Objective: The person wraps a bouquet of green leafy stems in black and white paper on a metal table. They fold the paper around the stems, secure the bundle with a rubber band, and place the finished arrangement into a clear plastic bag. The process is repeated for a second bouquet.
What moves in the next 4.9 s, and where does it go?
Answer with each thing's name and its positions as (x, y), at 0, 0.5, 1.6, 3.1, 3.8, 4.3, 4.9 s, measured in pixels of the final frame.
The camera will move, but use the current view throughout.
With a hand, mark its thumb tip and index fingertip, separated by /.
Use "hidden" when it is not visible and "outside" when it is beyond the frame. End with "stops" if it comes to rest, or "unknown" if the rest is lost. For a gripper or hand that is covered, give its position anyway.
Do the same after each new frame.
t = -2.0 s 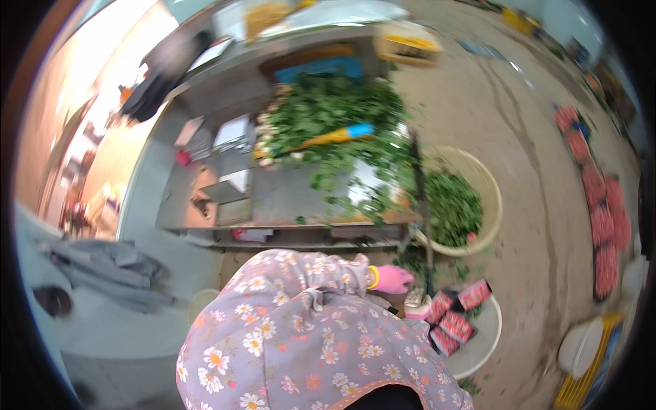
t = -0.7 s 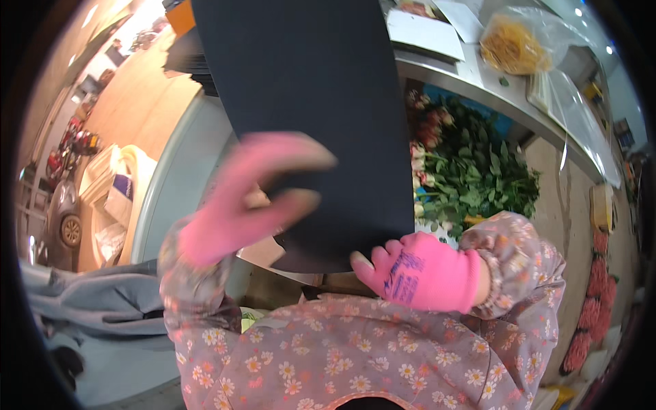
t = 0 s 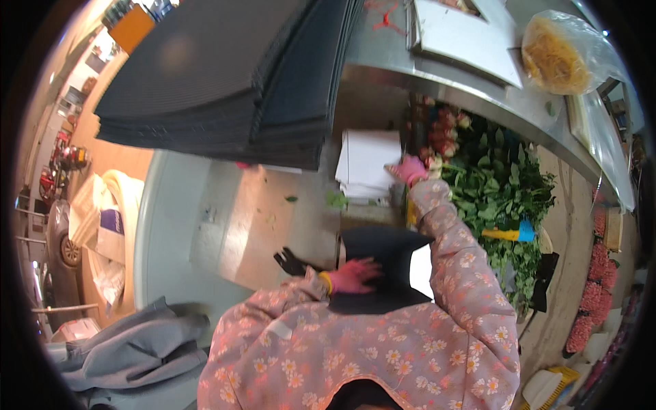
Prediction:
black corrugated wrapping sheet: (381, 270) (374, 269) (377, 271) (389, 274) (392, 269) (394, 255) (394, 255)
white paper sheet: (370, 158) (434, 170) (367, 164) (365, 266) (369, 259) stops
pink and cream rose: hidden hidden hidden hidden hidden (431, 227) (570, 244)
left hand: (372, 291)/(381, 273) (353, 281)/(368, 264) (358, 282)/(371, 265) (340, 282)/(331, 279) (373, 265)/(378, 250) stops
right hand: (387, 165)/(404, 160) (466, 195)/(467, 198) (392, 182)/(387, 161) (379, 261)/(397, 269) (345, 295)/(339, 265) (451, 222)/(452, 220) (553, 255)/(565, 242)

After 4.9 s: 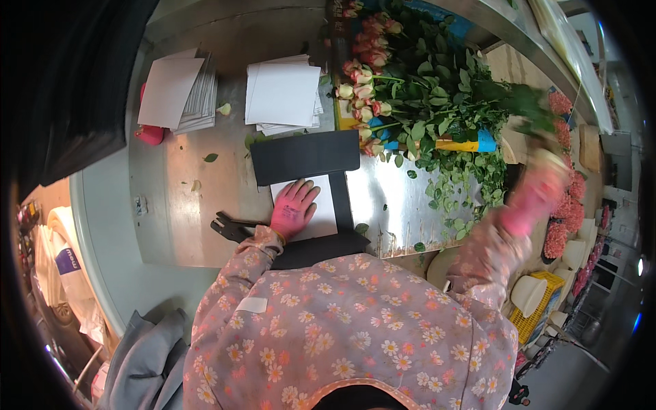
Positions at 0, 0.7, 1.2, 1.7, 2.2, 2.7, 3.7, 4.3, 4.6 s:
pink and cream rose: (546, 164) (308, 223) (293, 231) (288, 234) (291, 232) hidden hidden hidden hidden
small bunch of roses: hidden hidden (366, 141) (352, 143) (341, 209) (298, 209) (294, 225) (296, 221) (300, 226)
pink and cream rose: hidden hidden hidden hidden hidden hidden (359, 79) (353, 201) (457, 161)
left hand: (313, 207)/(317, 190) (309, 226)/(302, 211) (302, 239)/(299, 224) (300, 240)/(298, 224) (299, 233)/(298, 220) (307, 229)/(282, 208) (298, 227)/(300, 205) (295, 211)/(297, 202) (299, 211)/(302, 202)
right hand: (526, 175)/(541, 162) (320, 232)/(317, 225) (391, 145)/(387, 141) (369, 146)/(357, 127) (374, 222)/(370, 187) (316, 218)/(313, 196) (379, 82)/(378, 76) (379, 198)/(374, 192) (470, 157)/(455, 162)

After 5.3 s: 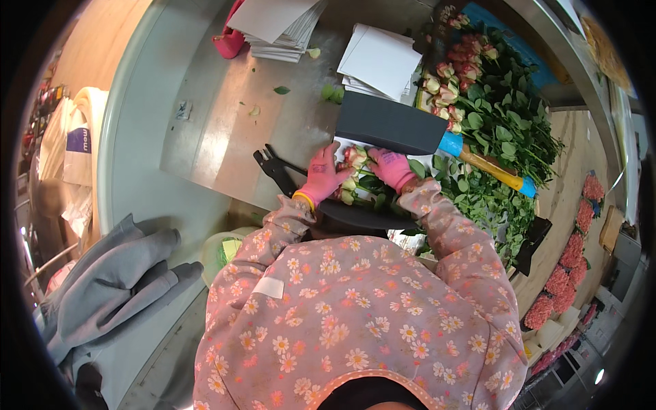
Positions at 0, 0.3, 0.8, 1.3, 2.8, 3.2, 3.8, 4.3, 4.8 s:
white paper sheet: (380, 61) (380, 61) (380, 61) (380, 61) (379, 63) (505, 103) (371, 176) stops
pink and cream rose: hidden hidden (444, 128) (582, 183) (354, 155) (354, 153) hidden hidden hidden
pink and cream rose: hidden hidden hidden hidden hidden hidden (454, 115) (455, 117) (522, 180)
left hand: (350, 170)/(335, 143) (355, 170)/(359, 142) (347, 176)/(357, 157) (347, 172)/(354, 149) (351, 179)/(358, 157) (350, 178)/(356, 153) (360, 175)/(370, 162) stops
right hand: (368, 164)/(371, 155) (366, 164)/(368, 157) (454, 139)/(453, 135) (573, 195)/(576, 182) (398, 72)/(421, 80) (469, 123)/(455, 117) (391, 183)/(398, 189) (456, 130)/(461, 125) (521, 191)/(528, 183)

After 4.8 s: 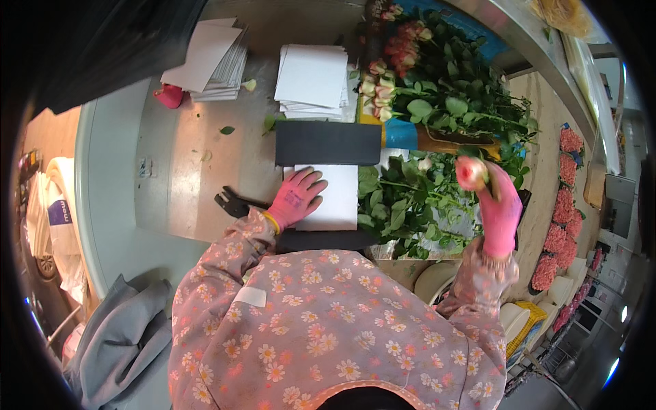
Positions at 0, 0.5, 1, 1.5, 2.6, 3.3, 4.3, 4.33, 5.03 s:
white paper sheet: (326, 198) (326, 184) stops
pink and cream rose: (472, 173) (313, 219) (303, 225) (300, 226) (306, 228) stops
pink and cream rose: hidden hidden hidden (392, 95) (315, 206) (304, 216) (309, 211) stops
pink and cream rose: hidden hidden hidden hidden hidden (374, 87) (368, 195) (352, 209) (309, 200)
left hand: (319, 198)/(325, 183) (320, 197)/(327, 182) (323, 202)/(322, 186) (310, 237)/(309, 219) (311, 224)/(295, 193) (307, 232)/(310, 208) (308, 211)/(310, 196) (307, 212)/(309, 195) (307, 211)/(312, 183)
right hand: (483, 178)/(489, 167) (339, 221)/(345, 217) (330, 226)/(330, 220) (412, 97)/(412, 96) (331, 212)/(329, 200) (382, 94)/(386, 91) (395, 199)/(394, 196) (380, 205)/(379, 201) (338, 189)/(338, 180)

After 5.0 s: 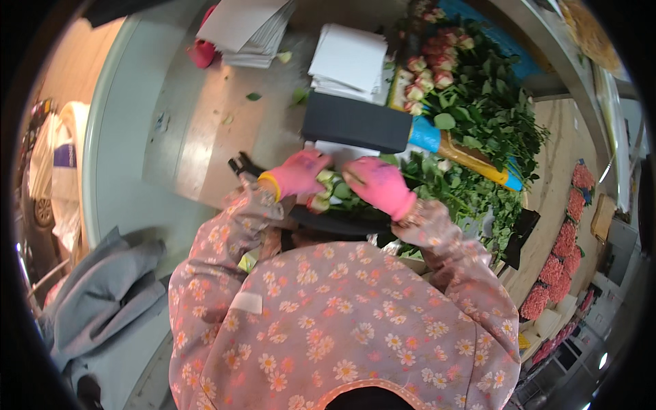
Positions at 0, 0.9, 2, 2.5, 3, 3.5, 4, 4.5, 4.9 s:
pink and cream rose: hidden (595, 183) (470, 103) (557, 142) (333, 156) (330, 170) (327, 175) (326, 164) hidden
pink and cream rose: hidden hidden hidden hidden hidden (429, 92) (422, 97) (478, 129) (331, 149)
left hand: (321, 190)/(330, 163) (319, 193)/(325, 171) (318, 192)/(325, 169) (319, 189)/(327, 166) (330, 175)/(316, 149) (326, 176)/(332, 149) (325, 185)/(332, 162) (325, 177)/(329, 151) (328, 178)/(329, 161)
right hand: (358, 172)/(359, 163) (569, 161)/(577, 155) (460, 120)/(477, 100) (543, 146)/(545, 136) (346, 163)/(351, 154) (350, 167)/(349, 162) (423, 119)/(425, 115) (492, 156)/(493, 146) (347, 161)/(351, 154)

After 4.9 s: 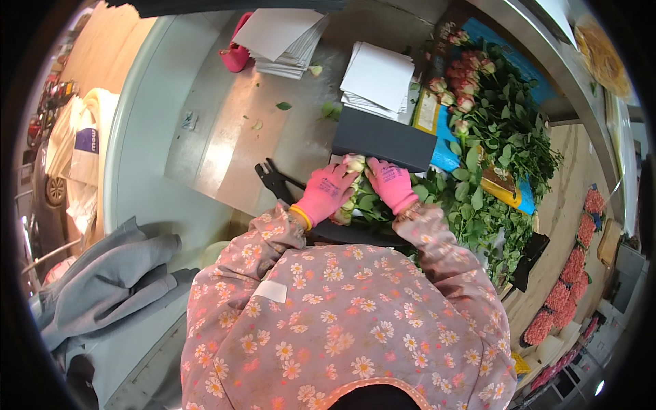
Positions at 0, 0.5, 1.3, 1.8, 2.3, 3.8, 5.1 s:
black corrugated wrapping sheet: (382, 147) (382, 147) (382, 147) (382, 147) (382, 147) (366, 195) (367, 196)
white paper sheet: (378, 76) (378, 76) (381, 87) (380, 208) (360, 190) hidden hidden
black plier stapler: (276, 182) (276, 182) (276, 182) (276, 182) (276, 182) (276, 182) (405, 207)
left hand: (350, 191)/(352, 174) (348, 195)/(354, 176) (350, 196)/(354, 174) (344, 191)/(353, 168) (359, 213)/(369, 203) (346, 210)/(357, 199) (344, 225)/(368, 209)
right hand: (369, 176)/(373, 169) (369, 172)/(370, 166) (399, 90)/(404, 93) (422, 205)/(416, 208) (387, 182)/(403, 185) (365, 191)/(368, 173) (419, 227)/(421, 213)

